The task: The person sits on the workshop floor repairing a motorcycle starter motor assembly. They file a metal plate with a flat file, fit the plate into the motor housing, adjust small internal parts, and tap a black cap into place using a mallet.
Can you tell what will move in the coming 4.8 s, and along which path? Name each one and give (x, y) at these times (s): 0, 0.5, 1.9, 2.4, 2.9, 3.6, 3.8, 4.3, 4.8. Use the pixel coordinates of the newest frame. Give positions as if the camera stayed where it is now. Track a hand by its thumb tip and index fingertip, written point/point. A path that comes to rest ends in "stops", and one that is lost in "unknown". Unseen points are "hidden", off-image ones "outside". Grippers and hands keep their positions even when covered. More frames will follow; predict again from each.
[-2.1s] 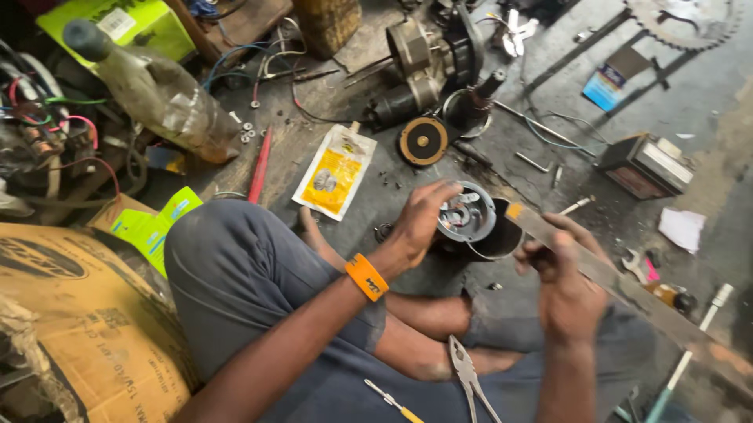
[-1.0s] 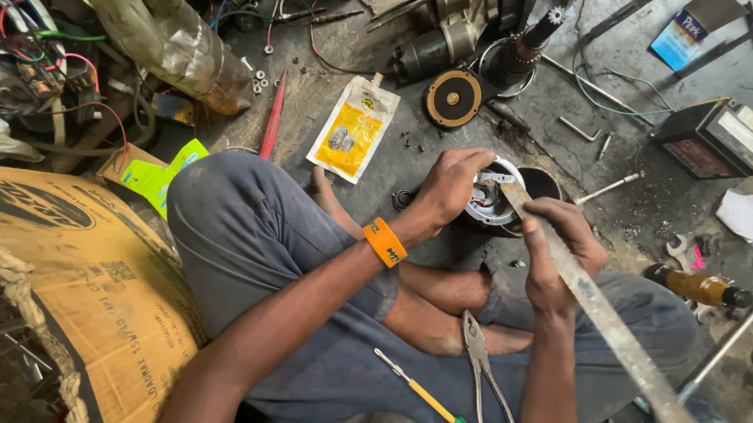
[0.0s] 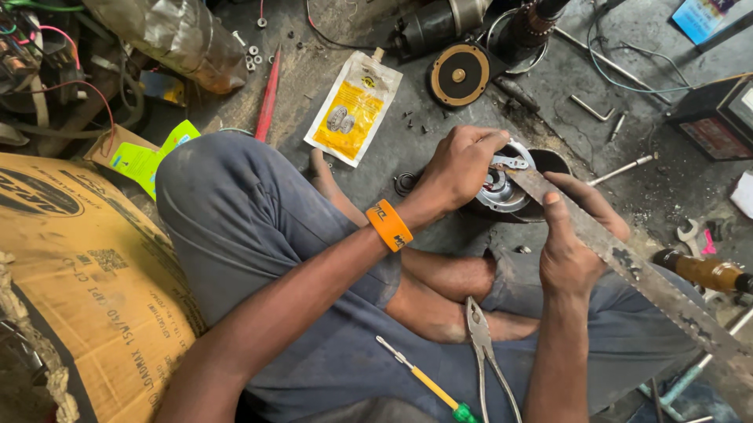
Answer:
long flat metal file blade: (632, 268) (625, 273) (622, 270) (623, 271) (624, 282) (615, 275) (610, 277) (620, 273) (600, 283)

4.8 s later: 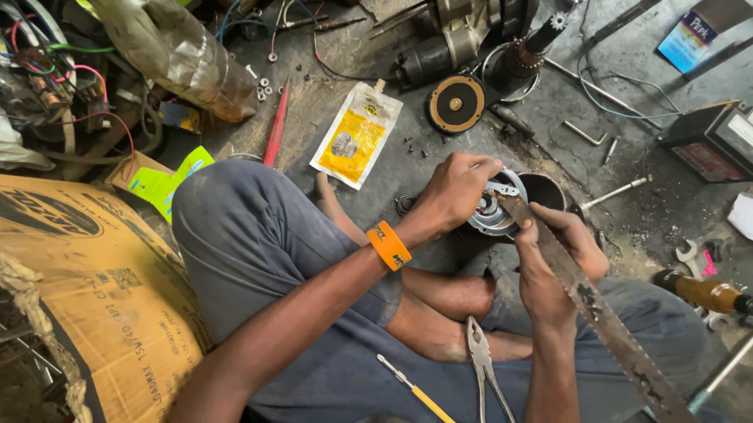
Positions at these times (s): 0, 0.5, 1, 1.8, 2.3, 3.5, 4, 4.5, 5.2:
long flat metal file blade: (595, 311) (591, 314) (625, 305) (679, 366) (652, 318) (660, 268) (643, 261) (640, 244) (636, 243)
right hand: (530, 222)/(538, 209) (526, 219)/(537, 207) (563, 222)/(554, 208) (728, 357)/(726, 307) (685, 303)/(666, 299) (539, 204)/(535, 197) (546, 198)/(535, 197) (539, 197)/(529, 206) (550, 197)/(538, 209)

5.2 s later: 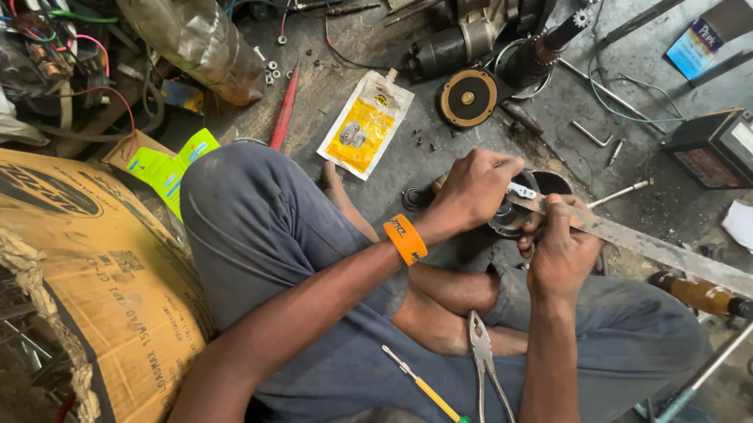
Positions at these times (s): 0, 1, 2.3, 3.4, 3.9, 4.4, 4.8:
long flat metal file blade: (641, 243) (640, 245) (632, 248) (631, 255) (633, 255) (633, 274) (634, 293)
left hand: (520, 158)/(511, 171) (516, 177)/(519, 164) (520, 178)/(522, 166) (523, 173)/(521, 165) (525, 172)/(520, 168) (521, 161)/(514, 175) (529, 170)/(522, 163)
right hand: (558, 196)/(545, 207) (560, 200)/(544, 213) (563, 200)/(547, 214) (559, 200)/(537, 220) (562, 201)/(546, 223) (554, 204)/(544, 202) (543, 198)/(546, 197)

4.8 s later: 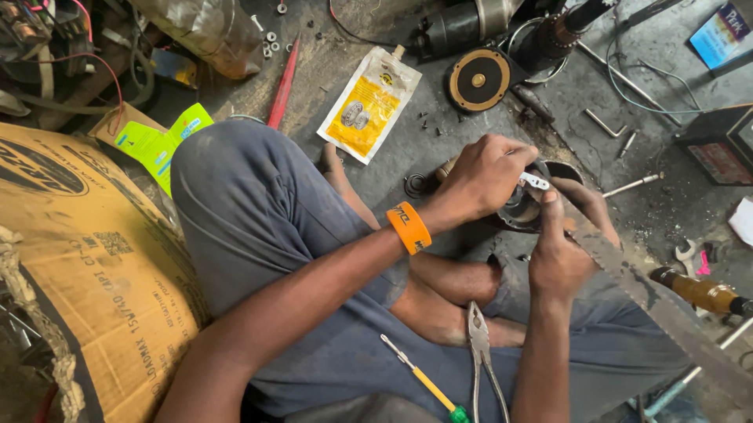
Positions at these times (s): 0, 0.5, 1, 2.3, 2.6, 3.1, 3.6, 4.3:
left hand: (539, 159)/(531, 151) (530, 147)/(516, 167) (533, 147)/(516, 174) (531, 145)/(520, 173) (531, 145)/(514, 173) (531, 144)/(517, 173) (529, 146)/(515, 172) (532, 144)/(524, 154)
right hand: (552, 189)/(555, 189) (580, 192)/(553, 211) (571, 195)/(543, 212) (554, 191)/(536, 206) (568, 192)/(540, 210) (559, 190)/(538, 203) (560, 189)/(539, 200) (563, 185)/(541, 209)

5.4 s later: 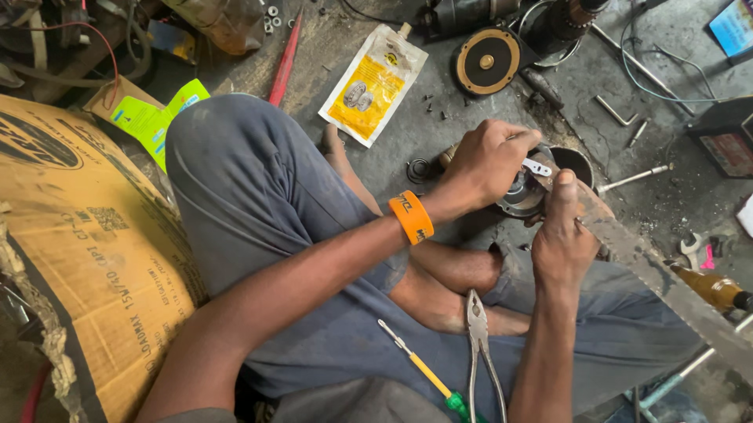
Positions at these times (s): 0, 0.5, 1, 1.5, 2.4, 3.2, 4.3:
long flat metal file blade: (653, 273) (653, 272) (650, 268) (652, 272) (650, 272) (687, 293) (671, 271)
round motor end cap with metal plate: (524, 182) (524, 183) (522, 184) (524, 184) (525, 182) (539, 185) (542, 207)
left hand: (538, 132)/(525, 153) (537, 133)/(524, 152) (534, 135)/(522, 155) (538, 135)/(522, 160) (538, 134)/(524, 162) (533, 137)/(550, 172) (550, 184)/(574, 182)
right hand: (571, 176)/(544, 206) (566, 174)/(536, 186) (565, 181)/(543, 184) (575, 180)/(543, 198) (576, 179)/(541, 177) (659, 217)/(621, 209) (595, 208)/(591, 198)

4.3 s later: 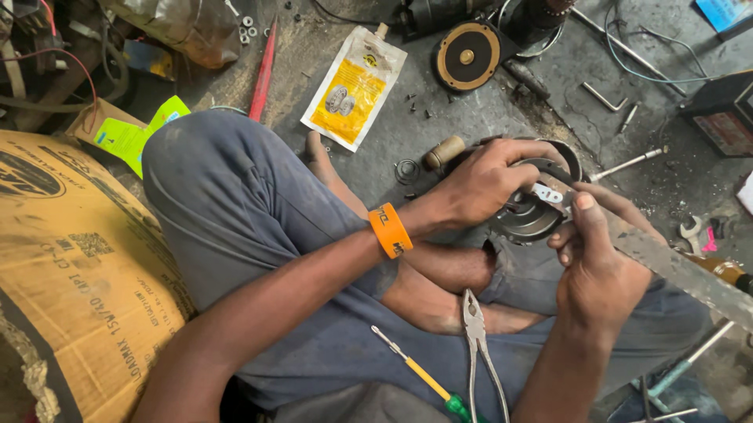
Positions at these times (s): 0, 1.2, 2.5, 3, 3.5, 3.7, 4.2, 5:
long flat metal file blade: (665, 261) (667, 262) (633, 297) (712, 255) (614, 178) (606, 154) (595, 139) (595, 139)
round motor end cap with metal plate: (529, 202) (532, 197) (515, 209) (489, 91) (406, 4) (412, 14) (483, 103) (509, 137)
short dark metal punch: (527, 79) (527, 79) (527, 79) (527, 79) (527, 79) (527, 79) (528, 66) (559, 115)
left hand: (536, 178)/(561, 174) (528, 149)/(544, 178) (525, 165)/(535, 206) (469, 63)/(494, 57) outside outside (467, 71)/(481, 72) (508, 100)/(528, 96)
right hand: (584, 200)/(579, 190) (591, 204)/(589, 194) (548, 248)/(556, 214) (670, 216)/(669, 208) (570, 203)/(565, 207) (571, 191)/(597, 193) (538, 73)/(542, 71) (565, 148)/(576, 129)

